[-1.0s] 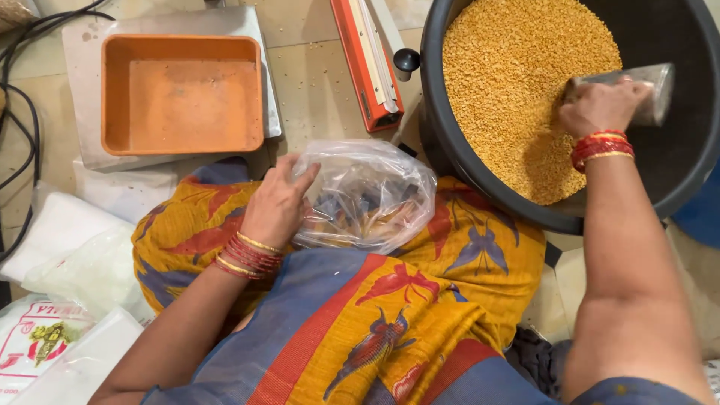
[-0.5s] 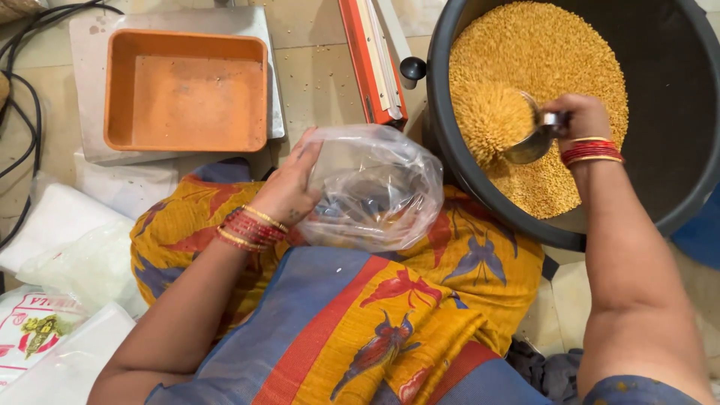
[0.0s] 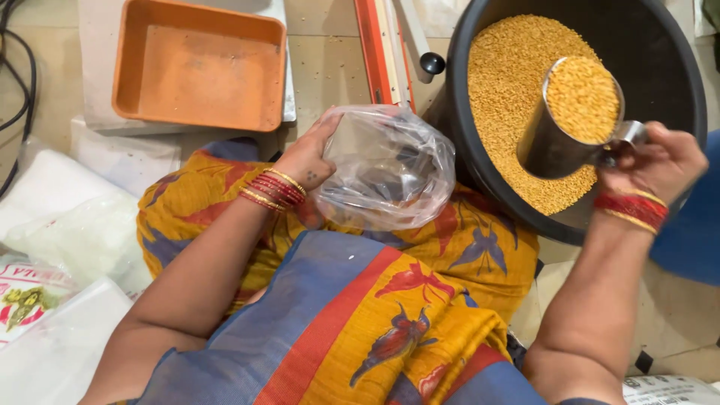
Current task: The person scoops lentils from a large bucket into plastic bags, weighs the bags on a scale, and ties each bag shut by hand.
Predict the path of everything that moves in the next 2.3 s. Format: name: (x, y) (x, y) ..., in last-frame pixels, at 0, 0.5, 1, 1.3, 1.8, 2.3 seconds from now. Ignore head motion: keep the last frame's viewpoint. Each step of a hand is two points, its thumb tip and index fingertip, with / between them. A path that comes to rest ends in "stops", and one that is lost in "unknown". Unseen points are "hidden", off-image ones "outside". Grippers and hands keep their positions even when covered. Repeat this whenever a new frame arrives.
steel mug: (570, 118) (427, 183) (452, 169) (581, 117) (528, 141) (607, 100)
clear plastic bag: (385, 169) (385, 167) (376, 157) (383, 156) (385, 160) (391, 146)
left hand: (328, 163)/(339, 110) (338, 163)/(350, 118) (334, 166)/(348, 122) (334, 168)/(348, 120) (334, 171)/(344, 123) (343, 156)/(350, 113)
right hand: (662, 130)/(651, 134) (432, 173)/(445, 166) (466, 157)/(482, 144) (599, 121)/(607, 116) (556, 119)/(557, 123) (714, 124)/(696, 137)

